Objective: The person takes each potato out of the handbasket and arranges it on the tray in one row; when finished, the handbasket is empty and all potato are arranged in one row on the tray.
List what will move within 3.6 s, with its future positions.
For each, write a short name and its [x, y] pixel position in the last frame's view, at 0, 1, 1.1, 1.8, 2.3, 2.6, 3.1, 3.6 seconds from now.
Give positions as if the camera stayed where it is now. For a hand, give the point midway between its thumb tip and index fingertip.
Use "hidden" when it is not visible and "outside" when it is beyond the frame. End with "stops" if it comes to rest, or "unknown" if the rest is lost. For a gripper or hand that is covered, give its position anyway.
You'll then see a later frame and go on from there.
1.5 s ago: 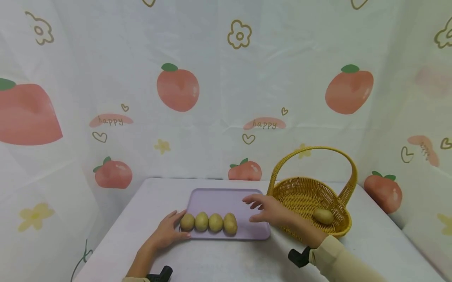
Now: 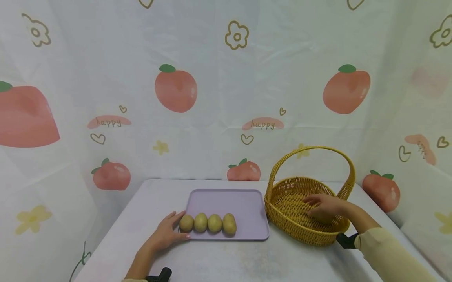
yellow-brown potato: [322, 216] [314, 211] [314, 210] [299, 201] [273, 208] [256, 216] [247, 223] hidden
right hand: [305, 210] [309, 212] [309, 210] [293, 200] [268, 207] [251, 216] [242, 225] unknown

